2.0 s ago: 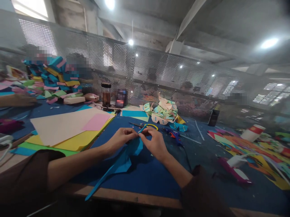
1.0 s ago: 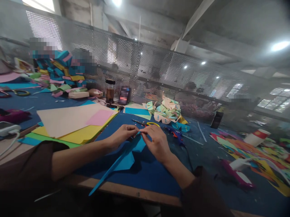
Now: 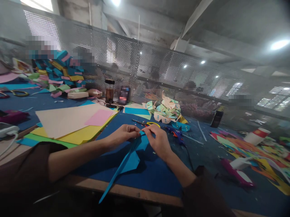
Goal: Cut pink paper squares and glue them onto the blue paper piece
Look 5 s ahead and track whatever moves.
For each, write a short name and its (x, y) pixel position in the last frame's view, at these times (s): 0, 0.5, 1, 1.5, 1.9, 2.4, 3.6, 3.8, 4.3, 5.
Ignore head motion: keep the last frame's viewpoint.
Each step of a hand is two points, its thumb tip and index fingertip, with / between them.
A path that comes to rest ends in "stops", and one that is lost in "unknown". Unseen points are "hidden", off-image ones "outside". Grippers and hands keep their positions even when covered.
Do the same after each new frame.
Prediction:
blue cut paper piece: (134, 154) (133, 155) (133, 151) (136, 150) stops
left hand: (141, 135)/(140, 136) (144, 137)/(141, 135) (143, 140)/(139, 142) (145, 137)/(144, 141) (142, 137)/(141, 135) (142, 137)/(142, 137) (138, 142)/(138, 140) (139, 141)/(139, 139) (140, 140)/(140, 137) (144, 140)/(140, 141)
right hand: (145, 129)/(142, 132) (142, 132)/(143, 136) (145, 129)/(146, 135) (146, 128)/(149, 136) stops

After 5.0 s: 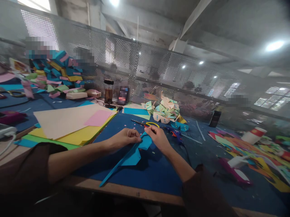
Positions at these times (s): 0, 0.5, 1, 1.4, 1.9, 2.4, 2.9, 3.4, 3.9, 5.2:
blue cut paper piece: (137, 150) (136, 151) (138, 147) (137, 147) (137, 148) (139, 144) (140, 144) (142, 142) (143, 138) (142, 124)
left hand: (143, 140)/(139, 142) (146, 136)/(138, 141) (148, 133)/(138, 137) (146, 133)/(140, 138) (147, 135)/(139, 139) (148, 135)/(144, 141) (148, 136)/(144, 143) (148, 138)/(137, 142) (146, 133)/(139, 139) (141, 124)/(139, 128)
right hand: (145, 128)/(147, 135) (143, 131)/(147, 136) (147, 126)/(152, 135) (146, 127)/(154, 136) (144, 128)/(148, 135) (149, 125)/(151, 132) (150, 124)/(152, 131) (150, 123)/(153, 131) (153, 121)/(154, 128) (137, 138)/(139, 139)

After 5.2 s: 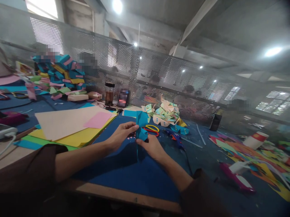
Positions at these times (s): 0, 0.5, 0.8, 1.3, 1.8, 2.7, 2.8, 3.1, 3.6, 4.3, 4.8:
blue cut paper piece: (142, 127) (142, 127) (143, 127) (143, 124) (143, 123) (139, 120) (139, 120) (139, 120) (137, 122) (139, 123) (141, 121)
left hand: (141, 127)/(139, 131) (141, 128)/(139, 129) (141, 130)/(139, 131) (141, 132)/(139, 132) (141, 135)/(138, 134) (141, 133)/(137, 133) (141, 133)/(137, 132) (141, 132)/(137, 131) (141, 132)/(137, 130) (141, 134)/(139, 132) (141, 137)/(141, 132)
right hand: (137, 140)/(139, 142) (136, 142)/(137, 144) (137, 141)/(138, 143) (137, 140)/(138, 144) (137, 139)/(142, 144) (139, 137)/(139, 144) (138, 137)/(138, 143) (139, 137)/(139, 143) (145, 135)/(142, 130) (142, 138)/(140, 135) (142, 137)/(141, 136)

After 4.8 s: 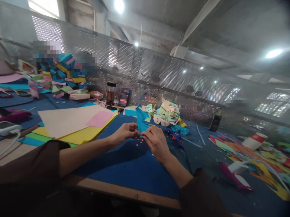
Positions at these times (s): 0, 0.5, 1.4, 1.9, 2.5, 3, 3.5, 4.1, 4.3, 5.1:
left hand: (142, 136)/(141, 131) (140, 137)/(142, 133) (143, 134)/(139, 136) (142, 128)/(139, 133) (143, 130)/(141, 134) (143, 129)/(141, 135) (143, 131)/(141, 136) (143, 131)/(141, 136) (143, 130)/(140, 136) (141, 127)/(138, 132)
right hand: (143, 136)/(142, 135) (142, 137)/(143, 135) (142, 137)/(144, 137) (145, 133)/(147, 132) (141, 134)/(141, 138) (141, 134)/(143, 140) stops

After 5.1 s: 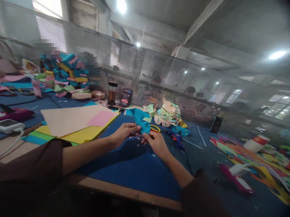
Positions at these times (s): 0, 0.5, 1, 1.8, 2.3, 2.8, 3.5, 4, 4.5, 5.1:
blue cut paper piece: (142, 121) (142, 120) (141, 121) (139, 120) (139, 121) (140, 124) (143, 126) (143, 125) (133, 116) (134, 116)
left hand: (143, 127)/(139, 132) (141, 125)/(137, 130) (140, 123)/(135, 127) (138, 120)/(135, 124) (136, 121)/(138, 123) (128, 114)/(130, 115) (136, 117)/(135, 120) (135, 116)/(133, 119) (126, 109)/(125, 111) (126, 110)/(125, 112)
right hand: (143, 133)/(143, 141) (142, 133)/(142, 142) (142, 135)/(142, 143) (149, 126)/(140, 135) (149, 128)/(148, 128) (155, 126)/(153, 124) (156, 125)/(152, 123) (162, 122)/(156, 123) (187, 115)/(181, 116) (178, 140)/(186, 145)

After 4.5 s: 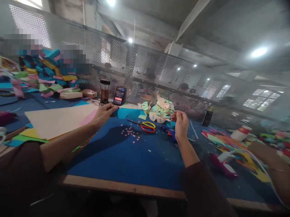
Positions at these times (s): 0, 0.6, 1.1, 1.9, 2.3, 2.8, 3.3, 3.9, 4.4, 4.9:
blue hot glue gun: (171, 132) (171, 132) (173, 130) (154, 112) (141, 116) (145, 119) (142, 124) stops
left hand: (119, 107)/(119, 109) (120, 108)/(119, 110) (119, 107)/(119, 109) (121, 110)/(118, 113) (120, 110)/(118, 113) (122, 111)/(120, 113) (123, 111)/(120, 115) stops
right hand: (179, 111)/(175, 112) (172, 135)/(179, 139) (173, 132)/(173, 132) (155, 123)/(155, 120) (141, 127)/(140, 124) (143, 127)/(144, 128) (141, 131)/(144, 129) (141, 131)/(144, 128) (141, 131)/(144, 129) (141, 130)/(145, 130)

